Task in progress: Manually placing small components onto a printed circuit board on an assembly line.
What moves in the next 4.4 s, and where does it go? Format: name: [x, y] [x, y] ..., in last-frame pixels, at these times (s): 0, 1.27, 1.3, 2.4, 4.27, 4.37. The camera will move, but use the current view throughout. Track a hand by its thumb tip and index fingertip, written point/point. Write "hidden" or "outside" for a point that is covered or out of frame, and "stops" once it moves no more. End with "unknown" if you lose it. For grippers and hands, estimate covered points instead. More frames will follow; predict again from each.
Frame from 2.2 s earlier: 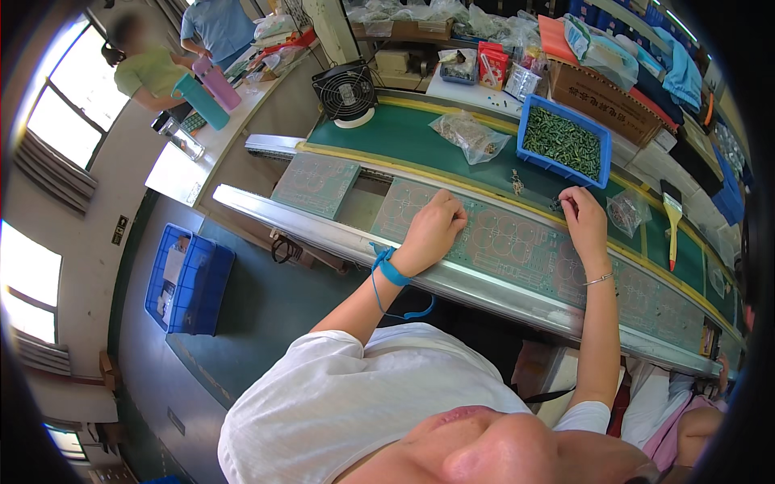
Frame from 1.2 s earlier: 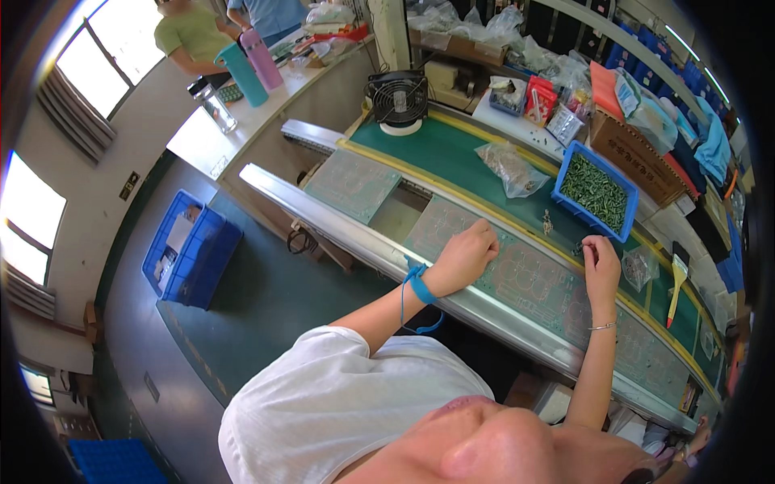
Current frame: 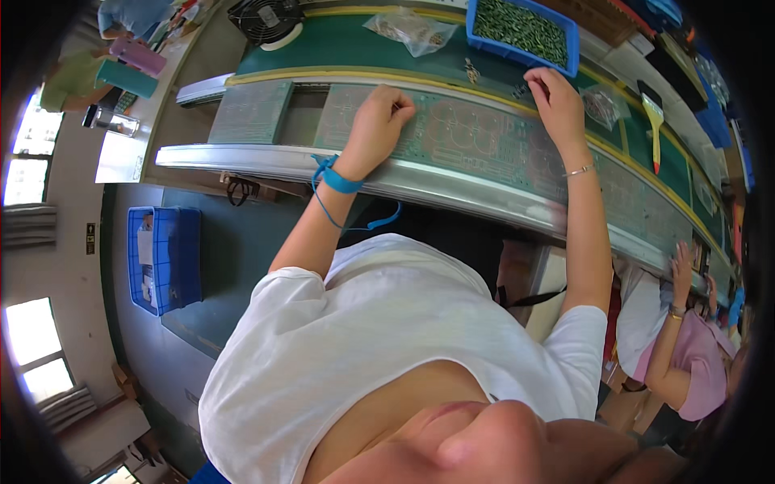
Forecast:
left hand: [408, 113]/[405, 111] [414, 126]/[412, 123] [415, 129]/[414, 126] [506, 135]/[504, 115] [501, 150]/[520, 134] [502, 150]/[522, 135]
right hand: [531, 81]/[529, 78] [531, 85]/[529, 82] [531, 88]/[530, 85] [522, 96]/[521, 90] [505, 110]/[501, 103] [507, 111]/[502, 103]

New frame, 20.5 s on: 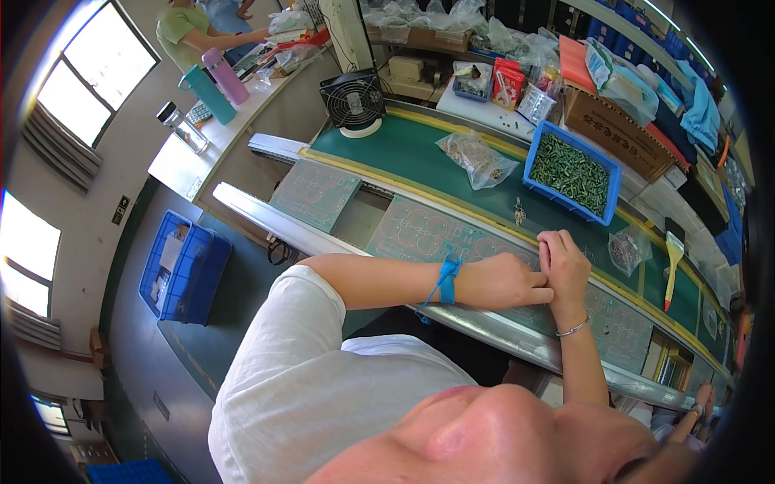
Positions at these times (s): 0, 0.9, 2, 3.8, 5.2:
small metal component: hidden hidden [539, 229] [454, 241] [472, 239]
left hand: [524, 299]/[538, 294] [524, 293]/[539, 286] [535, 225]/[540, 219] [457, 250]/[454, 248] [483, 308]/[497, 294]
right hand: [544, 243]/[544, 239] [553, 235]/[553, 232] [577, 224]/[574, 217] [574, 225]/[571, 223] [551, 294]/[553, 288]

